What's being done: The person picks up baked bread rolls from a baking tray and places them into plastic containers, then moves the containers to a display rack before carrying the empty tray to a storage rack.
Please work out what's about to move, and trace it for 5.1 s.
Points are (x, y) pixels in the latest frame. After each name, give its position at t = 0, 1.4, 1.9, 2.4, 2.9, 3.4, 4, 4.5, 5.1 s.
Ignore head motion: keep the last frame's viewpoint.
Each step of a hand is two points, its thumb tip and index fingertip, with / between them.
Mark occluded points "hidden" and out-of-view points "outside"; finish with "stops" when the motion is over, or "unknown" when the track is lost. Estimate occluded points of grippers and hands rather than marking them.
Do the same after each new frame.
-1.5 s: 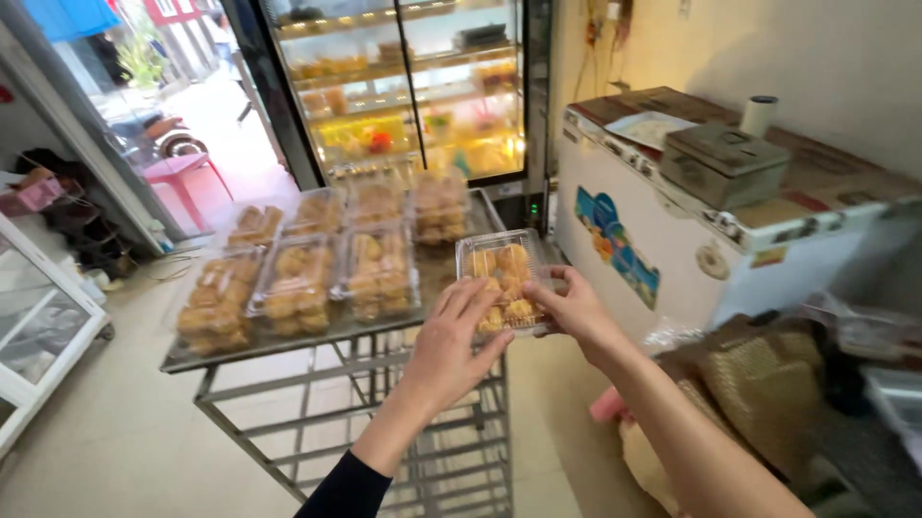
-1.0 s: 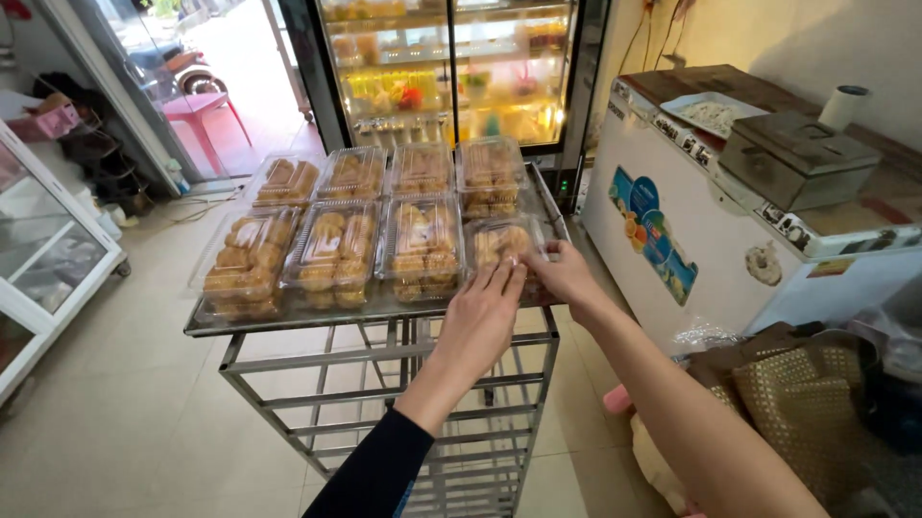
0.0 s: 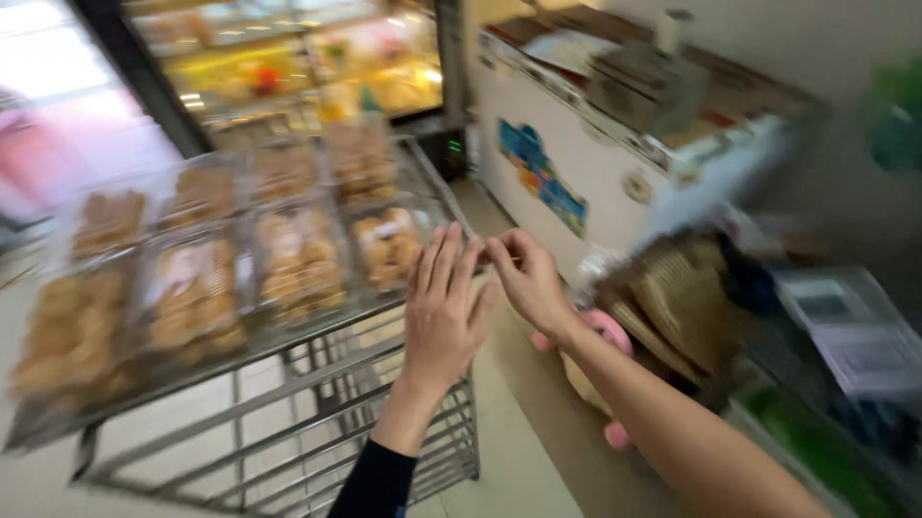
empty open clear clamshell container: (850, 328) (789, 318) (830, 304) outside outside outside outside hidden hidden
left hand: (490, 286)/(470, 242) (763, 363)/(744, 366) (828, 314)/(816, 318) outside outside outside outside unknown
right hand: (488, 250)/(484, 247) outside outside outside outside outside unknown

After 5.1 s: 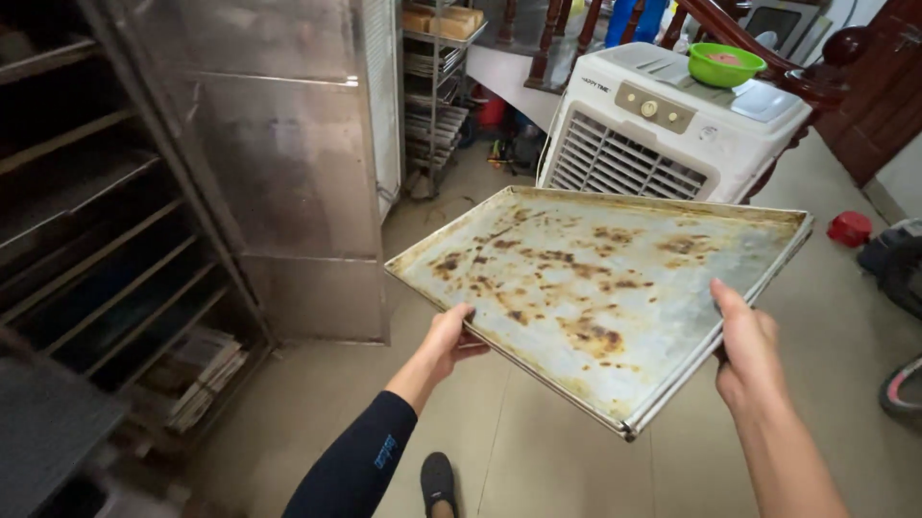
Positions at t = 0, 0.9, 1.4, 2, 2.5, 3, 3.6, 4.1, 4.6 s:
stained metal baking tray: (583, 285) (558, 235) (466, 284) (497, 271) (463, 296) (437, 253) (447, 281) (404, 286) (429, 267)
left hand: (468, 308)/(479, 319) (456, 273)/(468, 276) (389, 341)/(399, 341) (432, 344)/(443, 342) (416, 394)/(429, 394) (384, 331)/(394, 339) (418, 345)/(426, 354) (359, 342)/(363, 350) (367, 344)/(364, 345)
right hand: (713, 285)/(702, 294) (666, 209)/(654, 211) (566, 229)/(554, 236) (575, 210)/(567, 213) (516, 227)/(515, 232) (501, 185)/(498, 194) (505, 221)/(504, 229) (459, 259)/(466, 246) (439, 260)/(436, 263)

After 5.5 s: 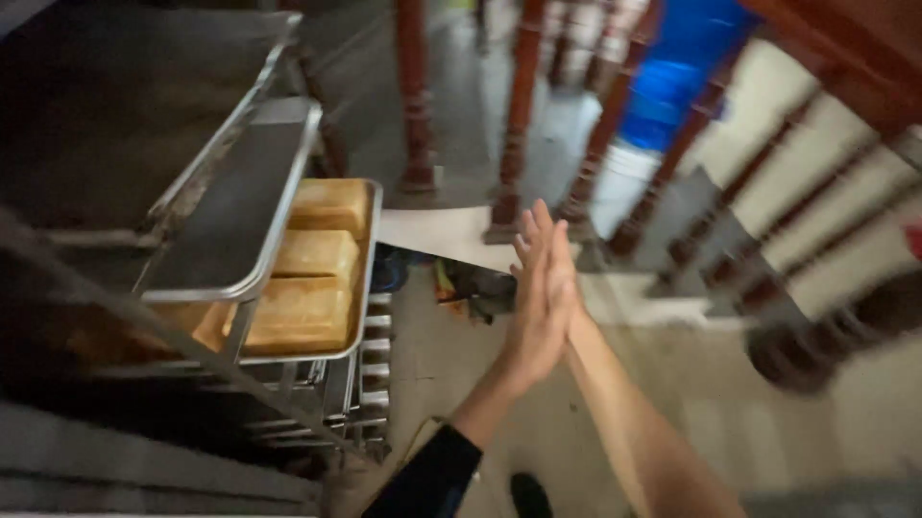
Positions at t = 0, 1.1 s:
left hand: (528, 265)/(516, 225) outside
right hand: (558, 230)/(538, 206) outside

